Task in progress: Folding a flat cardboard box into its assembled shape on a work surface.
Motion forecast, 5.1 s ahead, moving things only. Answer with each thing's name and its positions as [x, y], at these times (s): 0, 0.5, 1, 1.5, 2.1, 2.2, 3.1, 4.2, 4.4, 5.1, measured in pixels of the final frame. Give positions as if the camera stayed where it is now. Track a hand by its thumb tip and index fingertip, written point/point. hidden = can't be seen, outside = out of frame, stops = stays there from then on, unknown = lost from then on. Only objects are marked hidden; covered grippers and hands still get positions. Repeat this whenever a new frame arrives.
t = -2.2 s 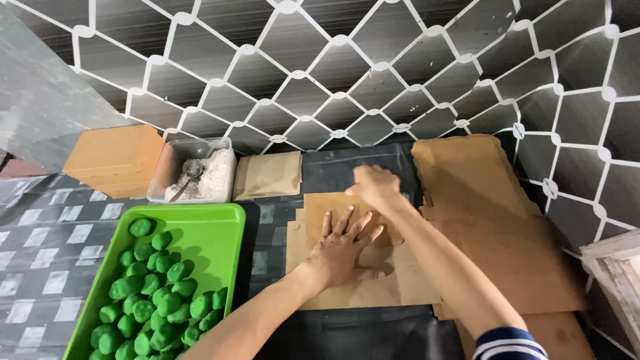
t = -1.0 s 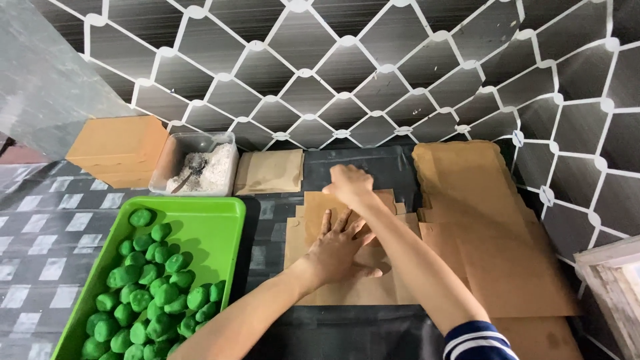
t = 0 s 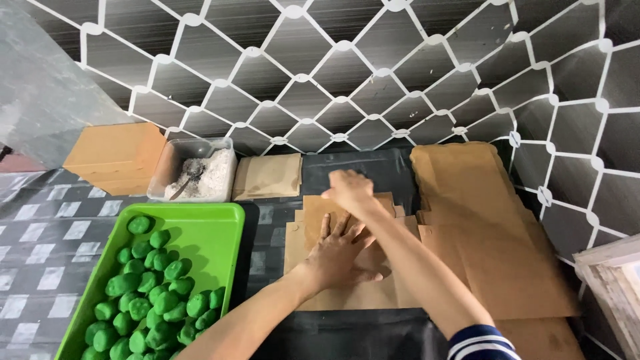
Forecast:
right hand: [325, 197]/[333, 193] [360, 196]/[369, 194] [324, 198]/[334, 194] [364, 195]/[375, 192] [317, 196]/[325, 190] [317, 198]/[326, 191] [323, 197]/[331, 195] [317, 195]/[329, 186] [329, 196]/[340, 193] [321, 194]/[333, 187]

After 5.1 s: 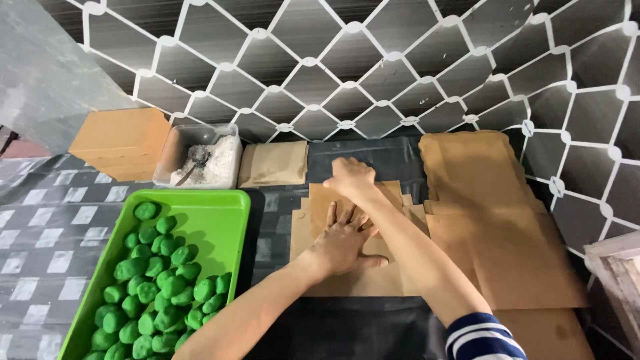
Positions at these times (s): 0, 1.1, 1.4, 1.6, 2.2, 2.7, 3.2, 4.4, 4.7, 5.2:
flat brown cardboard box blank: [360, 241] [362, 245] [363, 244] [363, 244] [363, 243] [360, 221] [358, 260] stops
left hand: [385, 263]/[380, 228] [347, 240]/[352, 206] [352, 242]/[358, 205] [350, 240]/[359, 207] [330, 228]/[338, 188] [309, 142]/[304, 151] [322, 180]/[304, 162] [382, 234]/[372, 190] [378, 233]/[376, 194] [377, 234]/[380, 212]
right hand: [327, 183]/[340, 175] [385, 239]/[376, 210] [384, 237]/[378, 219] [387, 237]/[375, 220] [404, 221]/[376, 208] [410, 151]/[420, 122] [393, 211]/[396, 176] [393, 205]/[375, 184] [395, 221]/[378, 199] [396, 212]/[380, 194]

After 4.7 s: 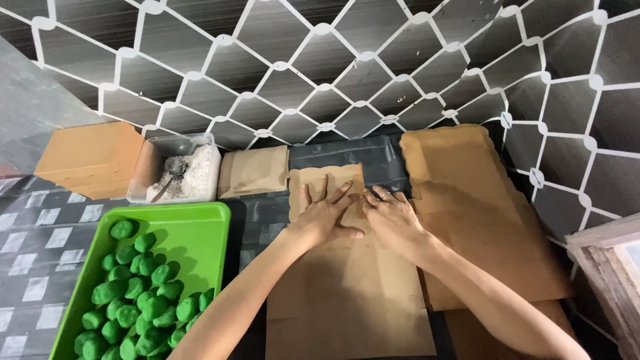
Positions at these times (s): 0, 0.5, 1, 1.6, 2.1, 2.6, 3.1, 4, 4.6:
left hand: [362, 237]/[358, 196] [361, 238]/[363, 214] [357, 237]/[362, 221] [357, 237]/[362, 220] [357, 235]/[358, 223] [358, 236]/[358, 223] [356, 237]/[363, 218] [359, 238]/[362, 219] [360, 232]/[362, 212]
right hand: [379, 222]/[361, 201] [380, 213]/[363, 196] [375, 204]/[361, 187] [381, 210]/[366, 200] [378, 225]/[366, 218] [383, 226]/[371, 219] [383, 219]/[365, 207] [387, 220]/[373, 208] [375, 206]/[357, 188]

